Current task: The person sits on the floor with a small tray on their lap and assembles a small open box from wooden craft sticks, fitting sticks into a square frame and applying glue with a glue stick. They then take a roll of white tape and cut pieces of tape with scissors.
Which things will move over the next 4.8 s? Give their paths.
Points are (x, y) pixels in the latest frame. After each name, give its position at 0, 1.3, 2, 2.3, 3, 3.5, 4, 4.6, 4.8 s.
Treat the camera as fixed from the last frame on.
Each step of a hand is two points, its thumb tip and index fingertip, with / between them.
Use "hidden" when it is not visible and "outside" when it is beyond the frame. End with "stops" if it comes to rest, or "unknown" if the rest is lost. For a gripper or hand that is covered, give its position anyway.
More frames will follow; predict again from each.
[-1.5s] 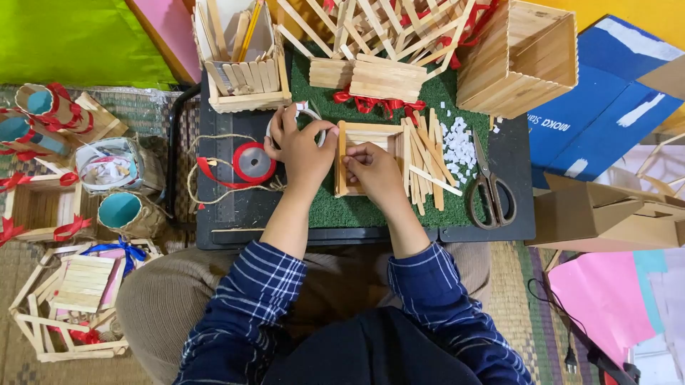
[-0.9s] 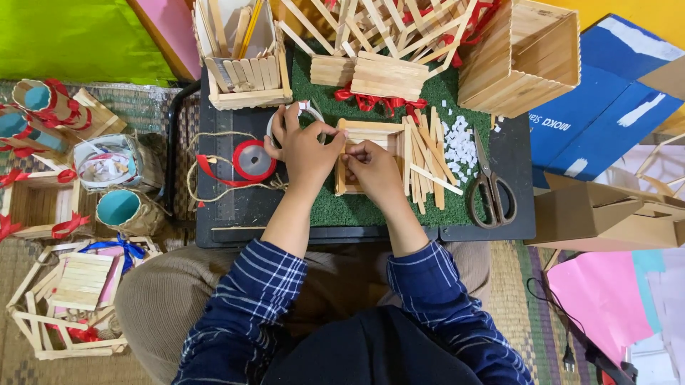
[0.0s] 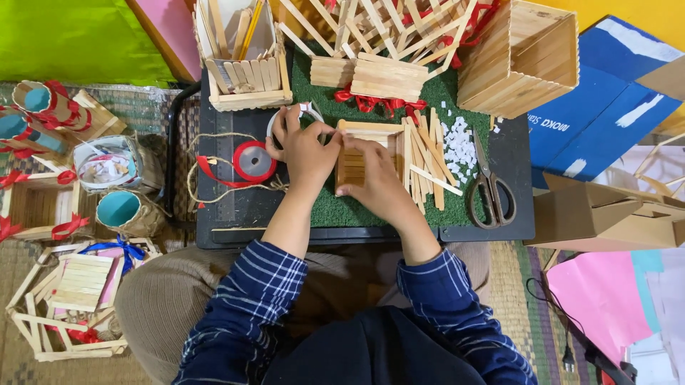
wooden craft stick: (436, 180) (459, 186) (371, 167) (372, 178) (351, 159) (351, 161) (362, 175) stops
small piece of white tape: (304, 108) (339, 98) (398, 134) (390, 157) (388, 159) (387, 161) (391, 158) stops
small piece of white tape: hidden hidden (392, 135) (381, 133) (358, 130) (355, 130) (366, 141) stops
left hand: (341, 133)/(332, 137) (317, 128)/(331, 95) (384, 169)/(408, 167) (386, 178)/(407, 176) (362, 154)/(372, 141) (366, 153)/(381, 143) (381, 168)/(391, 151) (381, 179)/(396, 157) (378, 180)/(395, 160)
right hand: (338, 192)/(346, 143) (478, 175)/(470, 174) (409, 139)/(402, 131) (405, 151)/(404, 152) (395, 160)/(409, 138) (395, 160)/(390, 165) (396, 159)/(392, 163) (395, 158)/(396, 163) (402, 154)/(405, 150)

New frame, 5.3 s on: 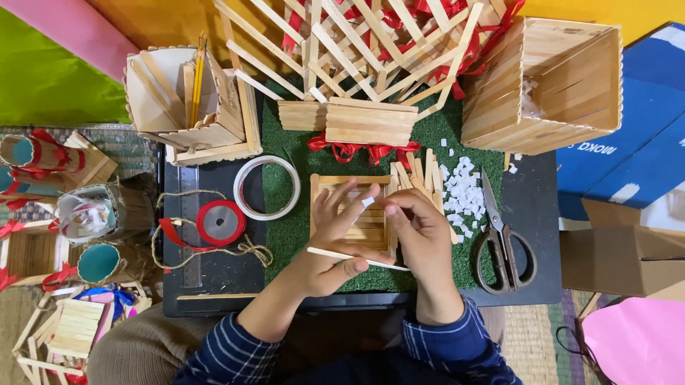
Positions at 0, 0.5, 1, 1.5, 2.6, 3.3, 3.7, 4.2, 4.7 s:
wooden craft stick: (358, 259) (362, 256) (349, 247) (386, 234) (329, 241) (332, 242) (318, 216) (317, 225) (315, 218)
small piece of white tape: (402, 268) (385, 261) (369, 255) (337, 240) (283, 265) (290, 271) (271, 226) (277, 239) (272, 226)
small piece of white tape: (367, 201) (384, 213) (427, 251) hidden (380, 218) (376, 212) (365, 206) stops
left hand: (368, 265)/(396, 262) (384, 259)/(375, 265) (364, 245)/(357, 261) (309, 228)/(348, 232) (359, 225)/(368, 215) (361, 228)/(366, 221) (344, 213)/(350, 217) (344, 208)/(352, 216) (353, 214)/(357, 204)
right hand: (390, 208)/(383, 206) (390, 213)/(392, 221) (429, 255)/(434, 253) (446, 223)/(485, 201) (388, 218)/(385, 224) (377, 216)/(383, 219) (366, 209)/(373, 200) (362, 211)/(356, 204) (364, 213)/(357, 204)

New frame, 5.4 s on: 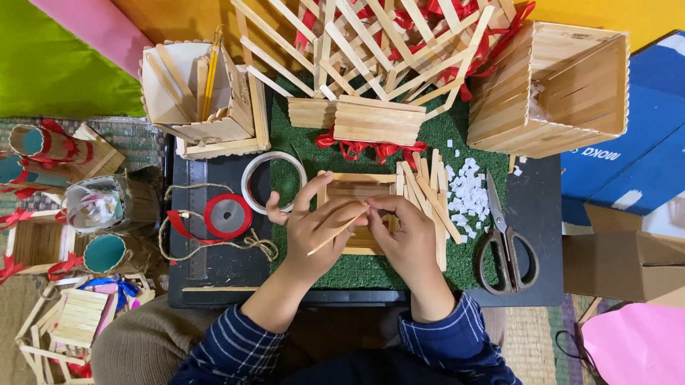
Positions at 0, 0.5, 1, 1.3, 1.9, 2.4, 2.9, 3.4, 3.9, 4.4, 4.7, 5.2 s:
wooden craft stick: (337, 232) (323, 224) (319, 226) (316, 224) (317, 226) (316, 221) (319, 224) (320, 231) stops
small piece of white tape: (286, 232) (290, 240) (286, 243) (283, 241) (282, 243) (277, 234) (282, 241) (291, 250) (291, 248) (293, 249) (296, 247) (300, 248)
left hand: (366, 216)/(370, 210) (358, 203)/(361, 205) (352, 204)/(353, 204) (351, 204)/(350, 203) (357, 208)/(357, 204) (355, 207)/(354, 203) (358, 208)/(357, 206) (356, 204)/(356, 205) stops
right hand: (373, 210)/(371, 202) (367, 210)/(368, 203) (371, 210)/(365, 202) (365, 212)/(360, 207) (367, 207)/(366, 200) (355, 214)/(358, 204) (370, 209)/(365, 202) stops

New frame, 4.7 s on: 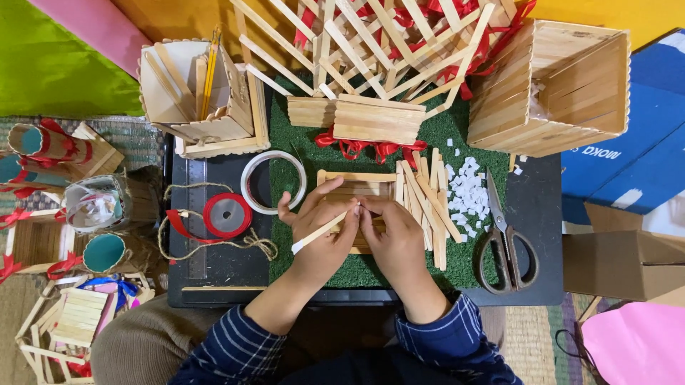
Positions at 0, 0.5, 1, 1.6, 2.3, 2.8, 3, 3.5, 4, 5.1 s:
wooden craft stick: (323, 229) (324, 230) (320, 225) (320, 225) (322, 221) (341, 222) (356, 236) (388, 231) (327, 221) (324, 217)
small piece of white tape: (296, 247) (301, 248) (293, 242) (293, 244) (282, 237) (311, 199) (353, 202) (361, 208) (370, 214) hidden
left hand: (356, 203)/(357, 204) (355, 201)/(358, 205) (355, 203)/(354, 202) (354, 202)/(354, 201) (359, 208)/(359, 204) (372, 234)/(369, 246) (373, 255)/(367, 269) (321, 221)/(370, 228) (360, 215)/(366, 222) (358, 211)/(353, 224)
right hand: (366, 209)/(364, 204) (366, 210)/(364, 205) (364, 210)/(362, 208) (366, 208)/(363, 205) (400, 205)/(397, 198) (481, 194)/(482, 192) (500, 186)/(489, 175) (438, 207)/(452, 183) (373, 215)/(382, 210) (370, 211)/(366, 211)

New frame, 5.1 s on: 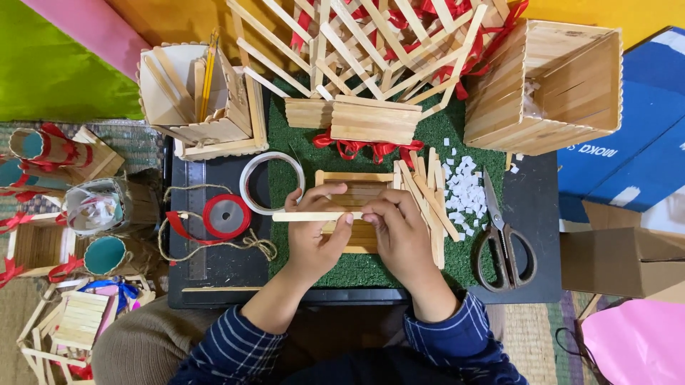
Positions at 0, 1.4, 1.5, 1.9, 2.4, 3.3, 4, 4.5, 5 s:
wooden craft stick: (321, 216) (349, 250) (349, 250) (350, 250) (349, 251) (348, 254) (375, 228) (342, 215) (344, 220)
left hand: (354, 210)/(350, 223) (371, 230)/(356, 237) (370, 228)/(354, 239) (372, 227)/(357, 239) (372, 230)/(356, 239) (369, 233)/(353, 248) (386, 237)/(372, 227) (342, 215)/(355, 218) (347, 223)/(363, 219)
right hand: (367, 209)/(362, 210) (384, 211)/(374, 208) (381, 213)/(371, 207) (373, 224)/(368, 220) (374, 224)/(368, 222) (371, 226)/(366, 225) (393, 211)/(394, 215) (480, 186)/(481, 188) (395, 211)/(386, 204)

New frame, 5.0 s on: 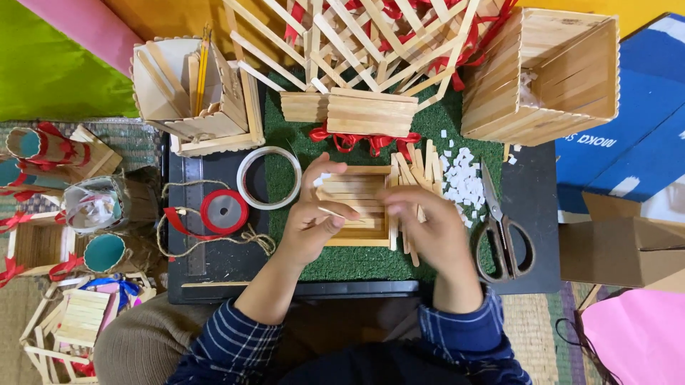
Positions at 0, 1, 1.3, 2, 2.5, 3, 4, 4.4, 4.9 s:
wooden craft stick: (342, 215) (342, 171) (343, 171) (344, 170) (346, 170) (355, 169) (349, 181) (349, 181) hidden
wooden craft stick: hidden hidden hidden hidden hidden hidden hidden (449, 210) (313, 191)
left hand: (345, 217)/(361, 214) (309, 163)/(318, 150) (311, 165)/(322, 158) (311, 174)/(321, 157) (326, 167)/(330, 157) (329, 165)/(330, 160) (299, 173)/(305, 153) (261, 173)/(272, 140) (322, 206)/(345, 151)
right hand: (393, 207)/(384, 200) (364, 172)/(358, 171) (368, 170)/(359, 170) (366, 168)/(359, 167) (365, 168)/(359, 168) (400, 167)/(387, 165) (439, 209)/(444, 199) (457, 209)/(454, 200) (350, 203)/(355, 186)

